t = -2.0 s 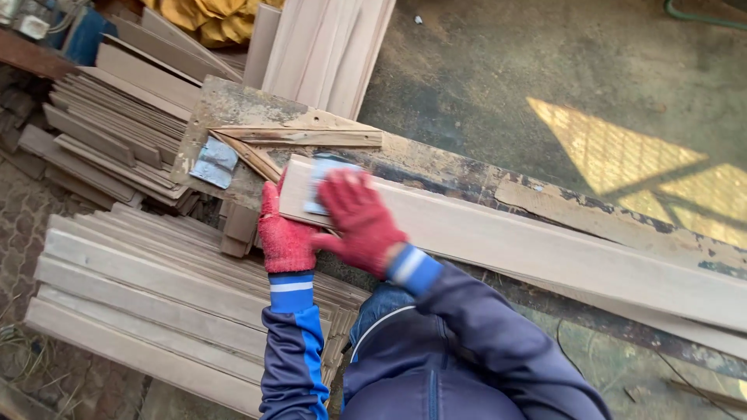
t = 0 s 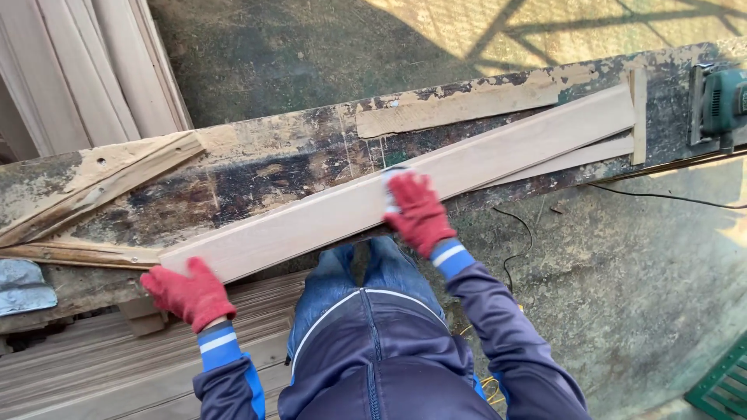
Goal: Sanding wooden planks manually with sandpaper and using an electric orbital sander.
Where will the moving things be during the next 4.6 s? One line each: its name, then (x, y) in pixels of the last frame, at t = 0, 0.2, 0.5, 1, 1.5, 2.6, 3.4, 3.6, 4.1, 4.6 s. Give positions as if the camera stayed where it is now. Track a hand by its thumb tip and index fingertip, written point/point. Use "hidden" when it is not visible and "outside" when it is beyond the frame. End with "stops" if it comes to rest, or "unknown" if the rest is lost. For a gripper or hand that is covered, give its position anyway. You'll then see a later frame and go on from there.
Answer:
pale wooden plank: (403, 187) (404, 187) (386, 187) (394, 186) (403, 182) (448, 168) (439, 170) (441, 167) (446, 169) (411, 188)
folded piece of sandpaper: (397, 187) (454, 166) (321, 198) (350, 186) (570, 108) (629, 112) (523, 155) (584, 134) (595, 101) (662, 130)
left hand: (194, 270)/(157, 272) (114, 298)/(118, 295) (251, 201)/(204, 186) (300, 195)/(261, 174) (312, 177)/(284, 164) (409, 154)/(383, 136) (407, 151)/(379, 137) (408, 150)/(379, 136) (440, 183)/(391, 143) (435, 206)/(395, 174)
right hand: (381, 220)/(386, 181) (434, 185)/(455, 156) (313, 241)/(316, 193) (340, 222)/(349, 177) (541, 128)/(561, 100) (600, 138)/(619, 107) (518, 191)/(518, 152) (563, 167)/(571, 131) (579, 128)/(589, 97) (636, 139)/(658, 124)

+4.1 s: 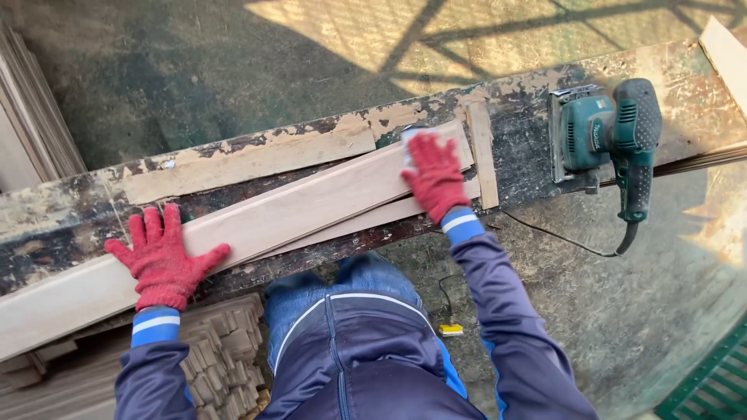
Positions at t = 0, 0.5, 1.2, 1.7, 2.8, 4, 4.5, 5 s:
pale wooden plank: (222, 237) (206, 246) (285, 343) outside outside outside outside hidden
folded piece of sandpaper: (417, 144) (516, 166) hidden hidden hidden hidden hidden (398, 109)
left hand: (227, 249)/(167, 207) (227, 273)/(186, 237) (272, 385)/(256, 381) outside outside outside outside (300, 402)/(293, 393)
right hand: (403, 173)/(410, 139) (488, 176)/(515, 158) (365, 291)/(354, 271) (310, 414)/(296, 377) (264, 414)/(280, 403) outside (306, 401)/(313, 387) (461, 388)/(467, 385)

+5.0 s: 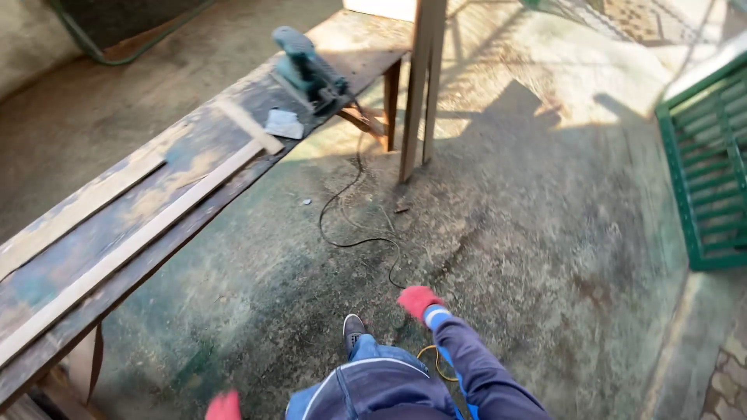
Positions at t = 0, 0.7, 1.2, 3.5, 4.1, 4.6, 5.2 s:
pale wooden plank: (418, 76) (418, 76) (523, 72) (233, 117) (93, 174) (114, 179) (130, 189)
folded piece of sandpaper: (284, 124) (284, 124) (284, 124) (284, 124) (284, 124) (284, 124) (352, 65)
left hand: (231, 366)/(221, 367) (281, 226)/(267, 231) (305, 219)/(296, 222) (165, 115)/(173, 129) (64, 138)/(60, 146) (142, 105)/(98, 97) (158, 110)/(103, 85)
right hand: (401, 302)/(408, 303) (524, 168)/(529, 166) (546, 46)/(562, 12) (410, 54)/(408, 55) (318, 66)/(325, 67) (259, 85)/(263, 65) (342, 82)/(353, 58)

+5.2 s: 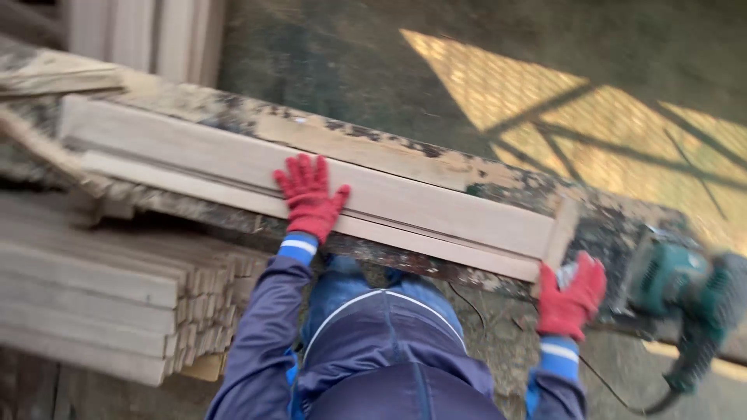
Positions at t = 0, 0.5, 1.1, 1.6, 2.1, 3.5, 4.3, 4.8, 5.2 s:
pale wooden plank: (309, 184) (327, 183) (318, 184) (284, 165) stops
folded piece of sandpaper: (570, 274) (585, 272) (568, 275) stops
teal electric orbital sander: (689, 292) (689, 292) (677, 287) (707, 307) (536, 261) (199, 159) (83, 125) (8, 110) (21, 116)
left hand: (349, 188)/(321, 154) (349, 214)/(333, 191) (358, 221)/(344, 198) (354, 211)/(342, 190) (394, 295)/(404, 292) (215, 161)/(246, 162) (77, 123)/(118, 131) (6, 107)/(51, 119) (13, 112)/(60, 128)
right hand: (542, 269)/(582, 255) (573, 282)/(577, 273) (664, 314)/(690, 320) (688, 336)/(689, 336) (516, 306)/(527, 300) (219, 175)/(237, 174) (102, 132)/(125, 133) (33, 112)/(56, 115) (51, 123)/(75, 126)

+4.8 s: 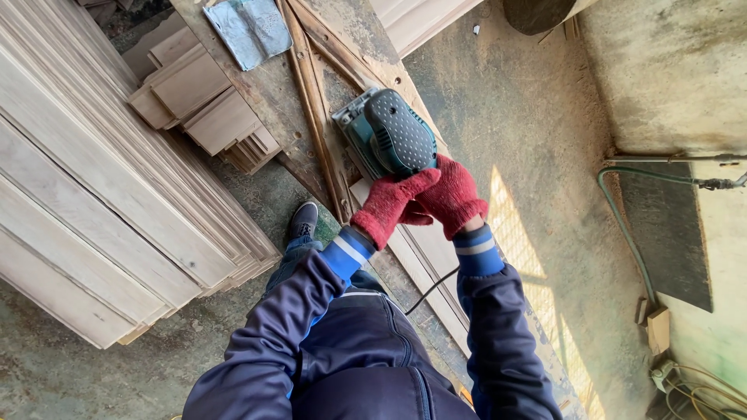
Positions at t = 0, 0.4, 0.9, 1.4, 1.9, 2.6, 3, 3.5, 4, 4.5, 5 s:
teal electric orbital sander: (389, 134) (401, 155) (452, 230) (492, 287) (495, 287) (425, 191) (393, 142) (426, 200) (488, 299) (500, 310) (463, 265)
left hand: (435, 174)/(422, 181) (448, 195)/(435, 205) (500, 275)/(481, 282) (530, 336)/(511, 336) (537, 340)/(516, 338) (473, 232)/(456, 241) (447, 182)/(429, 193) (474, 244)/(457, 248) (531, 345)/(514, 340) (541, 357)/(518, 352) (508, 306)/(490, 309)
right hand: (422, 170)/(423, 176) (432, 195)/(431, 198) (471, 272)/(475, 271) (498, 330)/(503, 323) (501, 329)/(505, 327) (446, 231)/(451, 231) (426, 177)/(421, 178) (456, 237)/(449, 234) (506, 331)/(504, 329) (513, 345)/(513, 344) (482, 301)/(488, 297)

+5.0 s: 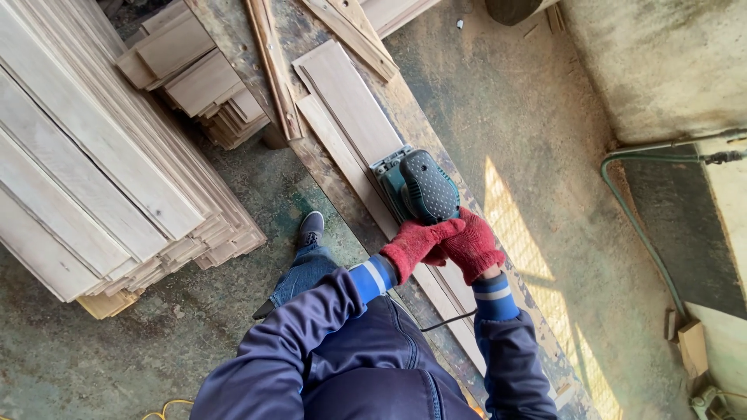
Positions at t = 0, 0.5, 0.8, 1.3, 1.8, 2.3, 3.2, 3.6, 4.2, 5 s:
teal electric orbital sander: (418, 187) (370, 116) (338, 61) (345, 65) (428, 189) (495, 297) (488, 292) (455, 250) (420, 200) (523, 337)
left hand: (465, 222)/(450, 236) (411, 147)/(401, 162) (378, 95)/(372, 115) (385, 97)/(378, 118) (467, 223)/(454, 234) (542, 339)/(520, 339) (532, 338)/(509, 339) (498, 292)/(481, 300) (464, 234)/(447, 246) (566, 385)/(539, 382)
right hand: (440, 226)/(450, 228) (403, 152)/(401, 159) (370, 96)/(371, 101) (378, 101)/(380, 110) (455, 221)/(452, 221) (517, 333)/(514, 329) (501, 329)/(510, 333) (480, 283)/(477, 283) (448, 230)/(444, 227) (539, 372)/(542, 368)

